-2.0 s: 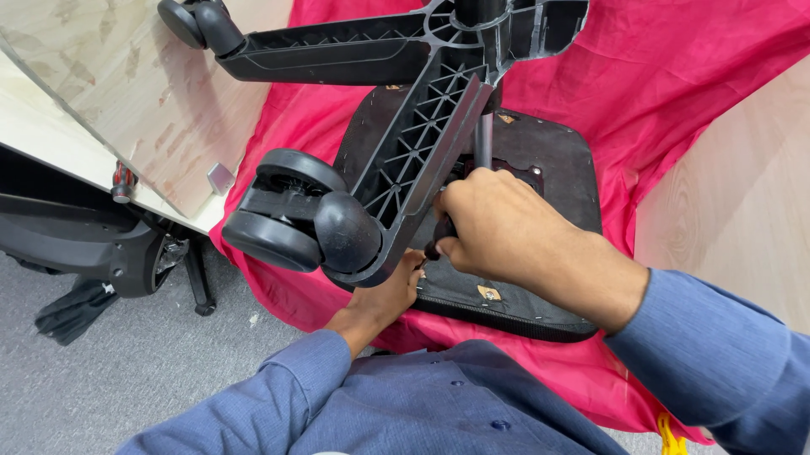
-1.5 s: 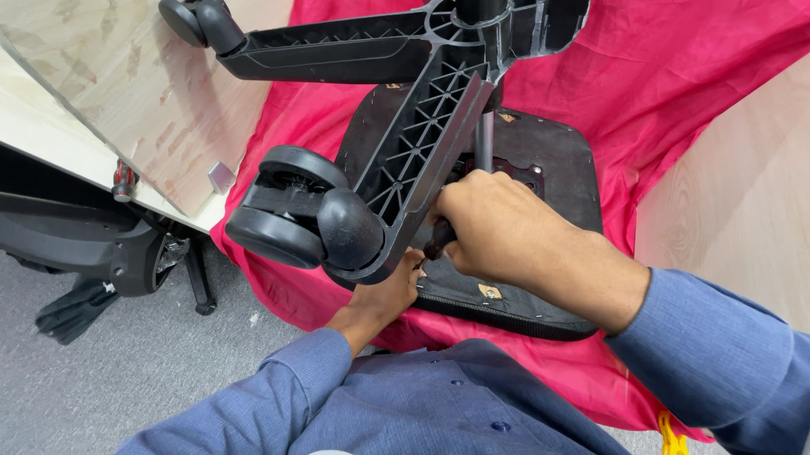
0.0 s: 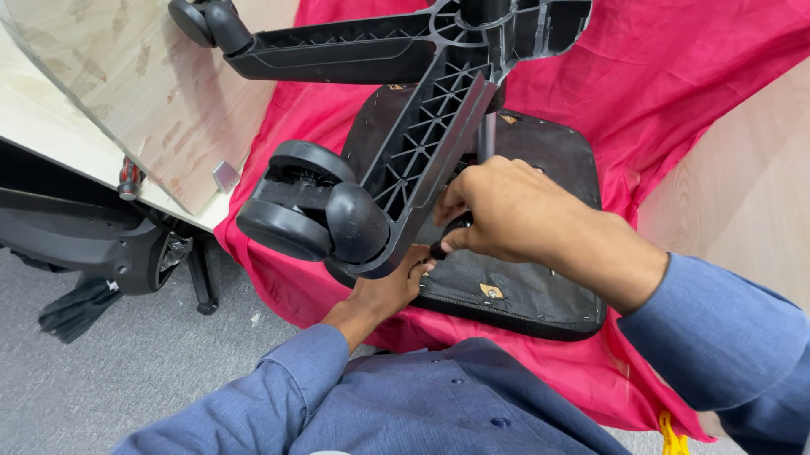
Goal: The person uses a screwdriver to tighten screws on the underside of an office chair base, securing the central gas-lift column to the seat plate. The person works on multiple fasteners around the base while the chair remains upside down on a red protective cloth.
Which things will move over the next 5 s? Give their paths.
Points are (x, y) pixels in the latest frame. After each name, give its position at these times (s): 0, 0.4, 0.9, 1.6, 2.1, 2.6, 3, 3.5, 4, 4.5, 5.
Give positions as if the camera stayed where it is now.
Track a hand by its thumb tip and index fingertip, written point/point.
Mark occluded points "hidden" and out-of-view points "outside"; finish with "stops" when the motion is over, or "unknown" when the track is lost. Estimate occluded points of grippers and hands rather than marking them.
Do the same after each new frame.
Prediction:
black-handled screwdriver: (444, 243) (439, 238) (441, 240) (445, 249) (442, 249) (434, 248) (438, 243) (440, 241) (443, 224) (440, 229) (439, 233)
right hand: (438, 247)/(436, 218) (432, 203)/(451, 198) (440, 216)/(496, 221) (454, 255)/(448, 220) (432, 238)/(455, 198) (429, 244)/(461, 215) (441, 214)/(480, 224) (452, 222)/(492, 224) (429, 243)/(447, 198) (437, 228)/(435, 191) (441, 237)/(436, 206)

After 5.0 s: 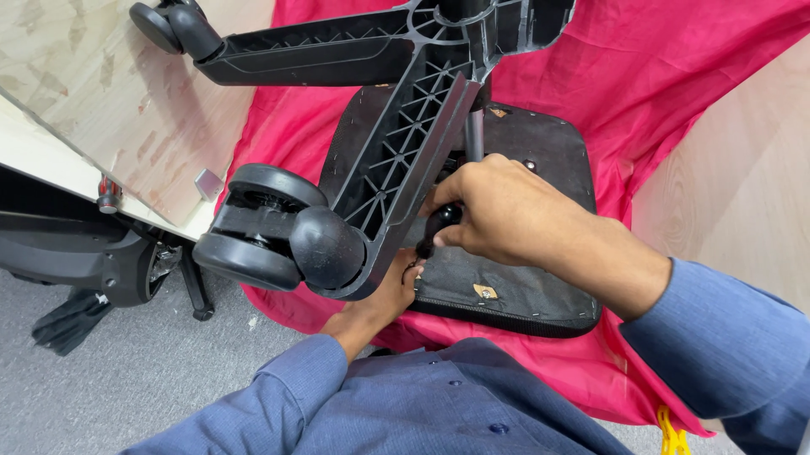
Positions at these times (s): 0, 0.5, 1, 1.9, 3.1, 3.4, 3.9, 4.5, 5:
right hand: (430, 245)/(426, 212) (443, 238)/(432, 203) (438, 232)/(447, 217) (435, 238)/(422, 204) (431, 238)/(435, 197) (440, 230)/(482, 216) (442, 230)/(479, 216) (431, 241)/(447, 203) (425, 239)/(441, 204)

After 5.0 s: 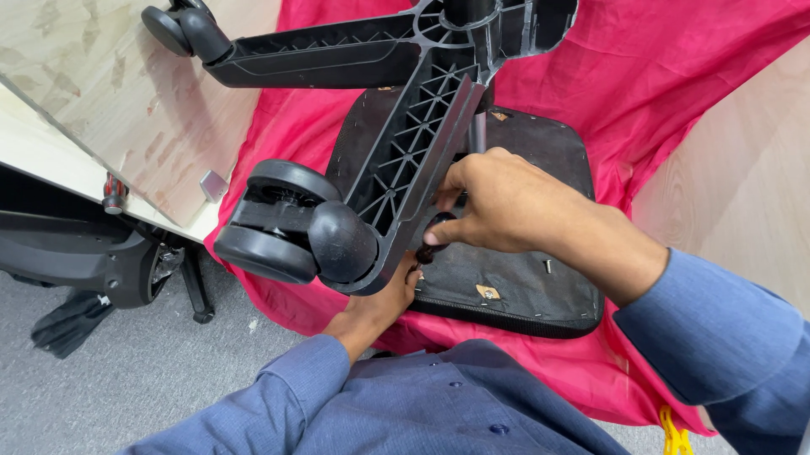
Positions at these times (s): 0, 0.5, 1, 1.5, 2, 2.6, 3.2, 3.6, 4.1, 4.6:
black-handled screwdriver: (428, 249) (427, 240) (428, 242) (431, 240) (432, 244) (432, 244) (436, 245) (440, 234) (442, 244) (438, 245)
right hand: (426, 238)/(441, 204) (441, 239)/(439, 208) (440, 242)/(426, 216) (447, 237)/(425, 211) (444, 239)/(447, 212) (434, 217)/(468, 226) (447, 242)/(435, 216) (461, 228)/(445, 198) (445, 230)/(449, 207) (442, 229)/(473, 217)

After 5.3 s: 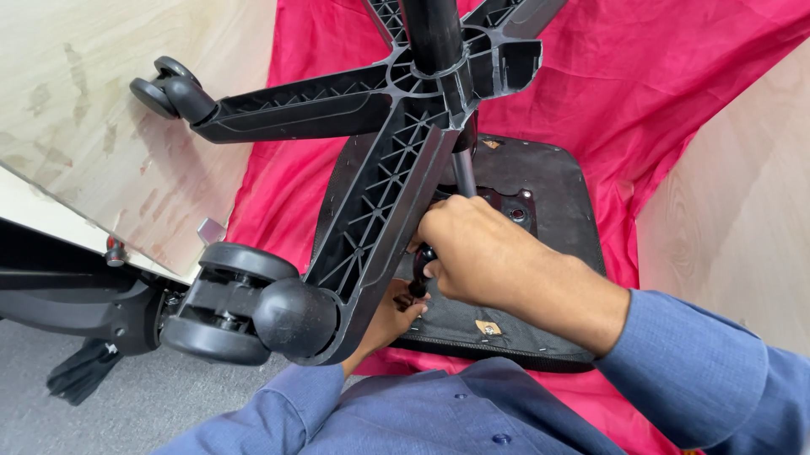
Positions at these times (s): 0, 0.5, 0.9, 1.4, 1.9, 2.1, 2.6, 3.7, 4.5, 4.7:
black-handled screwdriver: (420, 274) (422, 285) (435, 273) (602, 291) (552, 262) (549, 266) (553, 261) (532, 280) hidden hidden
black office chair: (451, 161) (451, 161) (451, 161) (451, 161) (451, 161) (451, 161) (450, 158) (448, 171) (442, 174) (442, 177)
small silver screw: hidden hidden hidden (415, 302) (399, 304) (393, 304) (377, 306) stops
left hand: (426, 307)/(420, 295) (426, 312)/(420, 305) (424, 313)/(420, 303) (417, 309)/(418, 292) (410, 310)/(407, 309) (414, 308)/(407, 306) (398, 260)/(338, 218) (341, 231)/(332, 230) (356, 274)/(343, 240) (343, 280)/(340, 243)
right hand: (439, 270)/(417, 250) (421, 265)/(449, 260) (443, 283)/(446, 253) (567, 320)/(571, 302) (539, 290)/(544, 284) (537, 293)/(543, 287) (541, 289)/(545, 286) (511, 304)/(519, 304) (429, 317)/(438, 313) (443, 317)/(443, 323)

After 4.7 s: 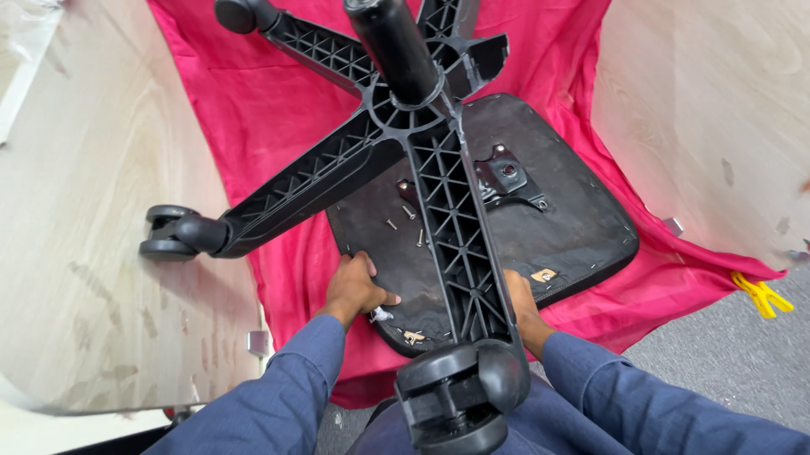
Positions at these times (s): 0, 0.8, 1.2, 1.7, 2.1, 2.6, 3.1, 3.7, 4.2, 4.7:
black-handled screwdriver: hidden (448, 283) (427, 298) (414, 306) (412, 305) (426, 296) (457, 298) (422, 300) stops
small silver screw: hidden hidden (408, 335) (410, 333) (409, 336) (414, 333) (425, 333) (418, 334) stops
left hand: (395, 303)/(370, 273) (395, 305)/(375, 277) (393, 321)/(377, 283) (393, 320)/(385, 294) (401, 339)/(402, 325) (408, 347)/(415, 330) (419, 340)/(421, 335) (412, 337)/(415, 332) (407, 341)/(408, 337) (406, 338)/(406, 335)
right hand: (492, 281)/(493, 286) (434, 317)/(441, 310) (411, 335)/(424, 329) (415, 343)/(423, 336) (410, 347)/(424, 339) (412, 342)/(429, 330) (454, 335)/(460, 328) (423, 337)/(432, 332) (429, 335)/(439, 336) (430, 334)/(443, 336)

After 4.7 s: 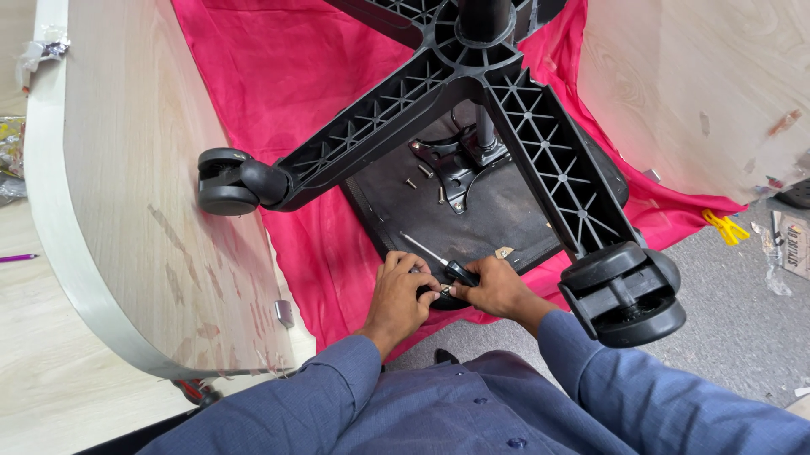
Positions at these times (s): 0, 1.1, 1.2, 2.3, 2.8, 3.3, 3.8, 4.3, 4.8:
black-handled screwdriver: (445, 263) (469, 253) (473, 258) (489, 267) (487, 257) (472, 256) (477, 261) (474, 262) (470, 258)
left hand: (436, 297)/(436, 294) (451, 305)/(444, 296) (456, 300)/(446, 295) (457, 296)/(449, 286) (456, 295)/(449, 283) (456, 292)/(452, 279) (454, 289)/(458, 279) (453, 291)/(455, 282) (452, 284)/(456, 274)
right hand: (454, 291)/(466, 293) (487, 276)/(490, 250) (484, 272)/(491, 243) (491, 281)/(499, 243) (456, 258)/(497, 250) (463, 263)/(484, 240) (469, 275)/(477, 242) (471, 276)/(474, 242) (469, 274)/(463, 227)

